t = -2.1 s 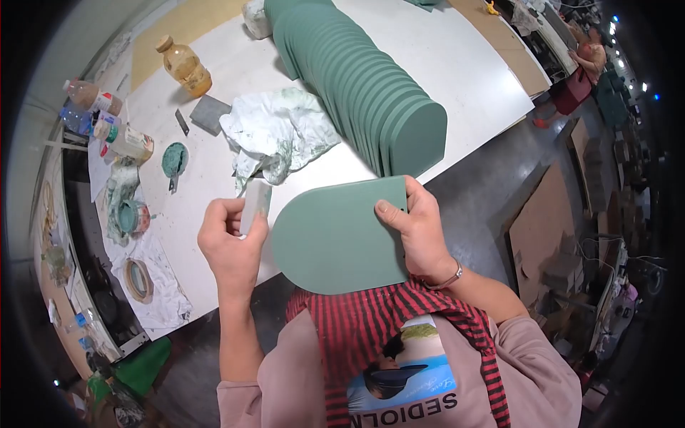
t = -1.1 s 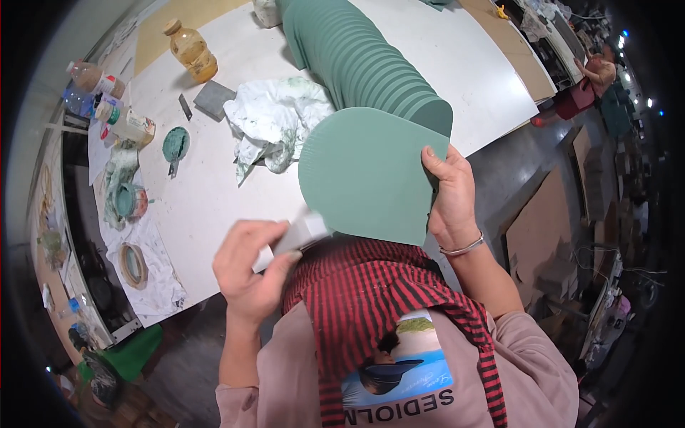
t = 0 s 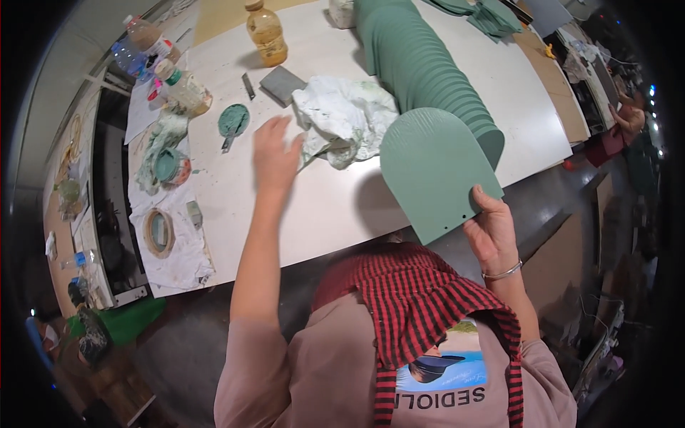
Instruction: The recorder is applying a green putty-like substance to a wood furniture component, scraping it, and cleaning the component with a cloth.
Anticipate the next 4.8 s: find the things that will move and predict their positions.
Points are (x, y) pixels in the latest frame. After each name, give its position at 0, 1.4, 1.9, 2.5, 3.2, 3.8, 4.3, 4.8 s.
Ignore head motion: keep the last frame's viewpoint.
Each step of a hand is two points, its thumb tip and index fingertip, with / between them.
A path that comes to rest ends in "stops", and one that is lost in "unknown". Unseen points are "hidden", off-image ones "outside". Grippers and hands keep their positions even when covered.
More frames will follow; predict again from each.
green arched wooden panel: (439, 173) (419, 231) (413, 191) (414, 238) (416, 226) (425, 250) (433, 212) (407, 246)
white cloth with green stains: (342, 118) (447, 143) (363, 139) (454, 151) (414, 159) (452, 174) (343, 110) (350, 114)
left hand: (301, 139)/(289, 120) (445, 172)/(445, 152) (363, 126)/(363, 132) (438, 176)/(449, 160) (389, 163)/(393, 158) (446, 177)/(449, 175) (327, 106)/(317, 87) (413, 178)/(422, 171)
right hand: (476, 187)/(470, 171) (425, 216)/(425, 201) (443, 205)/(444, 186) (420, 212)/(420, 201) (427, 233)/(427, 226) (426, 226)/(423, 211) (462, 216)/(445, 206) (428, 246)/(415, 235)

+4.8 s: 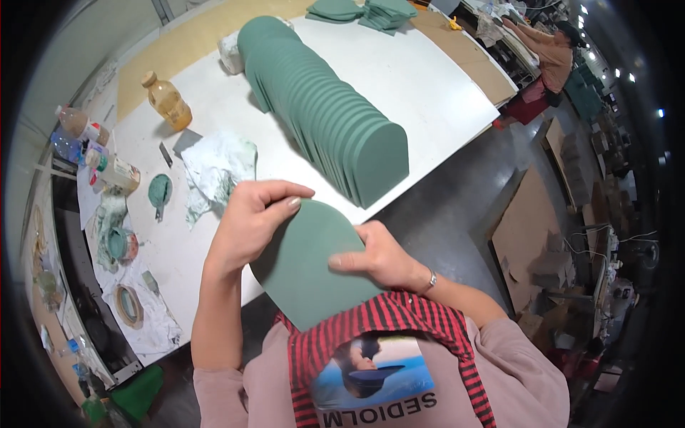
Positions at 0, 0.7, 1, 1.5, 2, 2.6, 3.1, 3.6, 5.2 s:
green arched wooden panel: (314, 263) (312, 251) (330, 234) (328, 251) (325, 258) (340, 180) (343, 187) (344, 210) (336, 226)
white cloth with green stains: (218, 171) (218, 171) (215, 177) (270, 197) (277, 202) (262, 223) (248, 154) (257, 163) (257, 163)
left hand: (297, 201)/(308, 190) (259, 173)/(263, 167) (210, 181)/(204, 172) (297, 203)/(303, 194) (287, 210)/(291, 207) (261, 216)/(263, 213) (236, 153)/(238, 140) (290, 186)/(307, 174) (282, 195)/(299, 205)
right hand: (330, 259)/(323, 250) (334, 248)/(327, 242) (346, 231)/(339, 221) (336, 252)/(330, 247) (333, 265)/(329, 257) (369, 188)/(360, 174) (381, 196)/(363, 187) (379, 210)/(364, 202) (372, 226)/(357, 220)

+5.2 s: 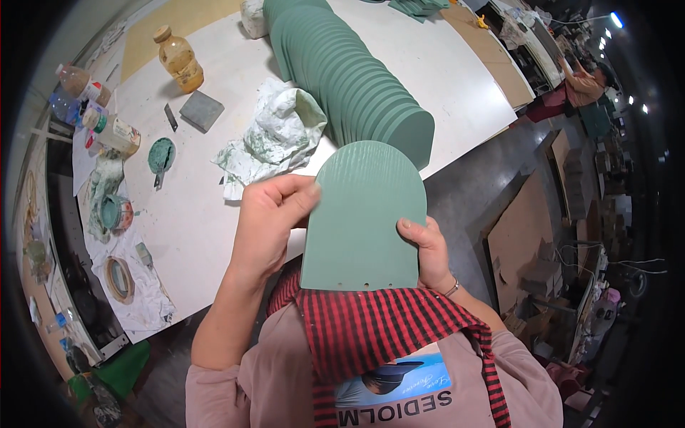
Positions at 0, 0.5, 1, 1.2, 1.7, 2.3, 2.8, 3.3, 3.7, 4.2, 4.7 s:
green arched wooden panel: (364, 216) (353, 238) (350, 243) (350, 245) (345, 249) (343, 251) (349, 218) (323, 217) (325, 208) (335, 209) (339, 207)
putty-covered scraper blade: (159, 174) (159, 174) (159, 174) (159, 174) (159, 174) (159, 174) (159, 174) (160, 175) (183, 142) (240, 173) (249, 167)
left hand: (313, 178)/(328, 190) (304, 190)/(313, 194) (303, 194)/(315, 185) (308, 195)/(319, 187) (317, 191)/(323, 187) (310, 193)/(321, 188) (185, 167)/(183, 159) (157, 180)/(155, 182) (162, 161)/(167, 157) (217, 176)/(213, 181) (226, 171)/(221, 179)
right hand: (400, 220)/(381, 211) (386, 238)/(370, 231) (378, 248)/(365, 236) (377, 252)/(365, 240) (372, 255)/(360, 243) (371, 258)/(359, 245) (379, 198)/(374, 180) (366, 194)/(362, 172) (357, 177)/(357, 168) (357, 186)/(360, 176) (363, 184)/(365, 177)

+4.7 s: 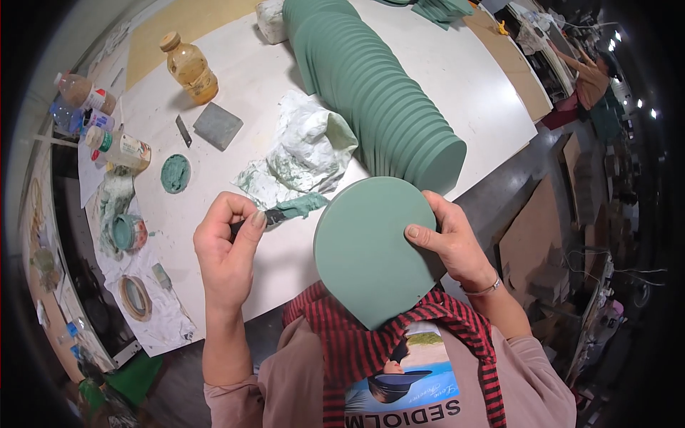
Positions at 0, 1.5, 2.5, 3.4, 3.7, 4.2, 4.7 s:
green arched wooden panel: (378, 248) (366, 238) (361, 234) (363, 232) (357, 231) stops
putty-covered scraper blade: (285, 211) (258, 184) (264, 179) (164, 188) (160, 190) (167, 189) (170, 187)
left hand: (259, 215)/(254, 223) (232, 182)/(236, 167) (243, 165)/(249, 158) (156, 197)/(155, 200) (152, 195)/(155, 201) (159, 198)/(161, 204) (164, 191)/(170, 197)
right hand: (404, 228)/(403, 216) (394, 216)/(396, 207) (387, 213)/(389, 202) (390, 211)/(388, 196) (382, 207)/(383, 193) stops

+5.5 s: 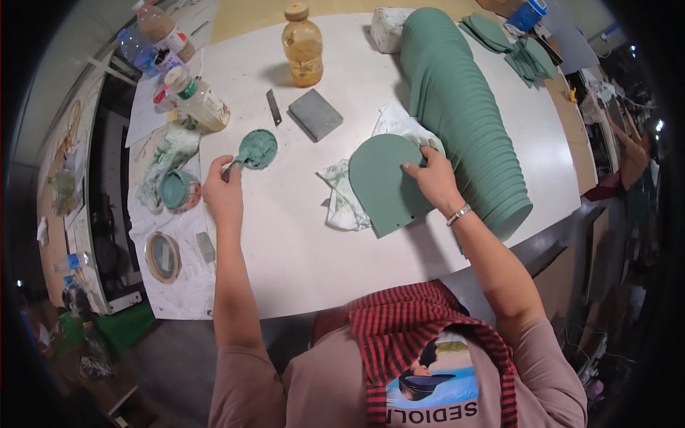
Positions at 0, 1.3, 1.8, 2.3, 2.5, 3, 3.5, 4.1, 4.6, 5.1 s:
right hand: (408, 164)/(417, 154) (262, 180)/(268, 141) (263, 184)/(266, 146) stops

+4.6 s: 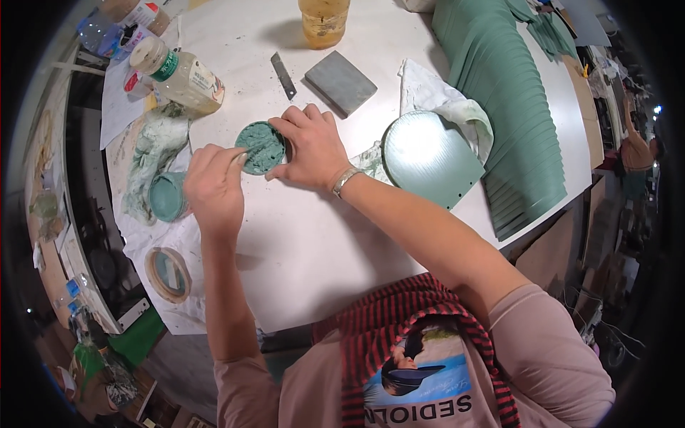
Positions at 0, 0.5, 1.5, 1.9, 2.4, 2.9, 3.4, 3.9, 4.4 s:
putty-covered scraper blade: (252, 153) (244, 164) (244, 164) (239, 164) (234, 177) stops
clear bottle with green neck label: (184, 78) (184, 78) (184, 78) (184, 78) (184, 78) (207, 119) (199, 124) (200, 125) (175, 84)
left hand: (246, 157)/(247, 153) (235, 165)/(236, 160) (234, 169)/(235, 167) (227, 167)/(228, 163) (194, 101)/(160, 86) (199, 122)/(192, 84) (179, 138)/(203, 102) (177, 140)/(204, 102) (190, 94)/(165, 70)

